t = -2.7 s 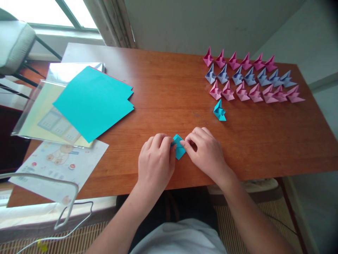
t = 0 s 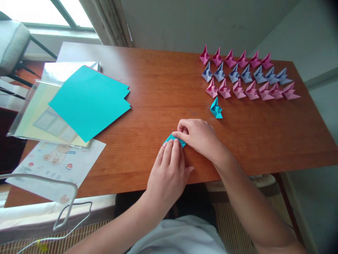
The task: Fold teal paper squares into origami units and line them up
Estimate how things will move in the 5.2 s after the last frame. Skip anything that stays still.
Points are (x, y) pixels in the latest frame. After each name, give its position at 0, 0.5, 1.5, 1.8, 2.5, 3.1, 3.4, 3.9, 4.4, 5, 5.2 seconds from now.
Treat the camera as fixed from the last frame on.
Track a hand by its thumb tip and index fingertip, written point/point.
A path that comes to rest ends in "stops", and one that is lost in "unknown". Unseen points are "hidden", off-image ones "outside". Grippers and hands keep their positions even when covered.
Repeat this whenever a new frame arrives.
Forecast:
left hand: (189, 165)/(181, 144) (195, 170)/(181, 144) (173, 166)/(162, 144) (180, 168)/(173, 147) (194, 172)/(187, 148) (191, 175)/(185, 149) (189, 175)/(182, 149) (174, 174)/(172, 150) (166, 171)/(169, 148) (169, 163)/(172, 146) (172, 163)/(174, 145)
right hand: (175, 133)/(181, 136) (175, 133)/(182, 136) (175, 134)/(181, 136) (175, 133)/(182, 136) (178, 135)/(182, 138) (188, 146)/(180, 143) (191, 154)/(182, 143) (192, 155)/(182, 143) (183, 147)/(185, 139) (179, 140)/(180, 143) (181, 142)/(180, 145)

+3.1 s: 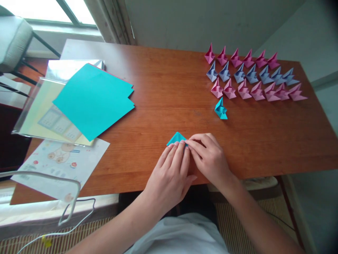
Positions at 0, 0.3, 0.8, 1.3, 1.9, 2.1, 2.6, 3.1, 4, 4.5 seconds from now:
folded teal origami paper: (177, 139) (178, 139) (179, 143) (176, 143) (177, 140) (180, 139) (177, 144) (180, 149) (184, 143) (183, 142)
left hand: (195, 176)/(189, 149) (193, 175)/(186, 149) (177, 175)/(176, 150) (169, 171)/(173, 148) (173, 163)/(176, 146) (176, 163)/(179, 145) (177, 152)/(179, 143) (177, 145)/(177, 147) (176, 153)/(182, 144) (179, 152)/(184, 146)
right hand: (192, 147)/(184, 143) (194, 155)/(186, 144) (195, 155)/(186, 143) (187, 147)/(189, 139) (183, 140)/(184, 143) (185, 142)/(185, 146) (178, 162)/(175, 145) (188, 147)/(184, 146) (196, 146)/(187, 140) (191, 149)/(184, 143)

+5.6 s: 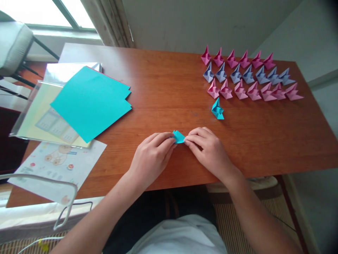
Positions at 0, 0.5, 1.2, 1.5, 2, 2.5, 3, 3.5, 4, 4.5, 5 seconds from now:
left hand: (175, 145)/(177, 143) (174, 139)/(176, 140) (173, 145)/(177, 143) (174, 150)/(178, 146) (173, 151)/(178, 147) (174, 143)/(176, 144) (168, 141)/(170, 142) (168, 141)/(169, 142) stops
right hand: (186, 141)/(184, 145) (186, 138)/(183, 140) (186, 143)/(183, 144) (188, 146)/(182, 146) (185, 149)/(176, 146) (181, 143)/(177, 147) (179, 139)/(183, 147) (179, 140)/(182, 147) (179, 140)/(182, 147) (179, 139)/(186, 146) (178, 137)/(181, 141)

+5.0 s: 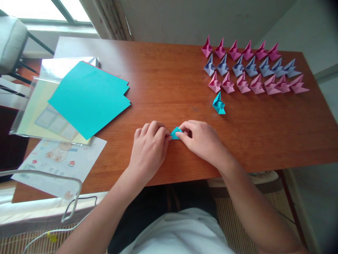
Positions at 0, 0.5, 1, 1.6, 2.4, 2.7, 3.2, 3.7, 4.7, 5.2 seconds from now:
left hand: (169, 136)/(168, 136) (175, 136)/(178, 133) (174, 134)/(176, 132) (174, 134)/(178, 132) (174, 134)/(177, 131) (174, 134)/(176, 133) (174, 133)/(176, 132) (173, 134)/(176, 130) (175, 133)/(176, 130) (175, 132)/(177, 126)
right hand: (179, 133)/(181, 137) (182, 132)/(182, 137) (181, 133)/(180, 137) (182, 133)/(180, 137) (183, 133)/(176, 130) (182, 133)/(176, 131) (181, 132)/(175, 132) (190, 133)/(187, 136) (186, 134)/(188, 139) (186, 134)/(188, 136)

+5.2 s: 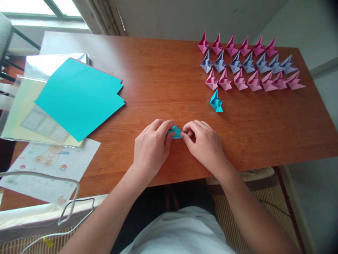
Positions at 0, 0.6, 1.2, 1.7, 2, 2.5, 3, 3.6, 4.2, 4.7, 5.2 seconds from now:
left hand: (171, 131)/(173, 125) (172, 132)/(174, 126) (171, 132)/(175, 126) (172, 132)/(175, 126) (171, 132)/(173, 127) (176, 161)/(177, 143) (177, 166)/(175, 143) (178, 166)/(179, 143) (188, 176)/(184, 146) (188, 174)/(183, 145) (171, 146)/(175, 137)
right hand: (183, 133)/(185, 136) (185, 148)/(175, 138) (198, 150)/(189, 137) (185, 150)/(175, 138) (183, 147)/(175, 139) (183, 147)/(174, 137) (184, 147)/(175, 138) (187, 147)/(176, 138) (180, 132)/(178, 127) (176, 122)/(180, 126) (180, 139)/(185, 140)

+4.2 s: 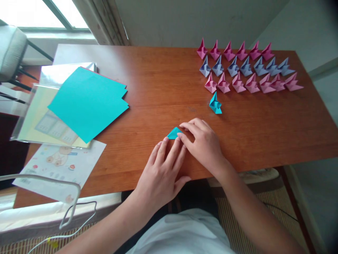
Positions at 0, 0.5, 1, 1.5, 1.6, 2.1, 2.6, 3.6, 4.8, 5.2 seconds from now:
left hand: (190, 176)/(185, 146) (190, 174)/(185, 146) (173, 147)/(176, 138) (172, 140)/(175, 134) (171, 140)/(175, 132) (174, 139)/(177, 124) (173, 140)/(175, 125) (172, 140)/(173, 126) stops
right hand: (181, 133)/(180, 129) (177, 123)/(181, 128) (181, 140)/(186, 141) (184, 138)/(183, 137) (183, 137)/(181, 135) (178, 136)/(177, 125) (177, 136)/(173, 128) (179, 136)/(173, 127) (182, 136)/(173, 127) (182, 136)/(173, 131)

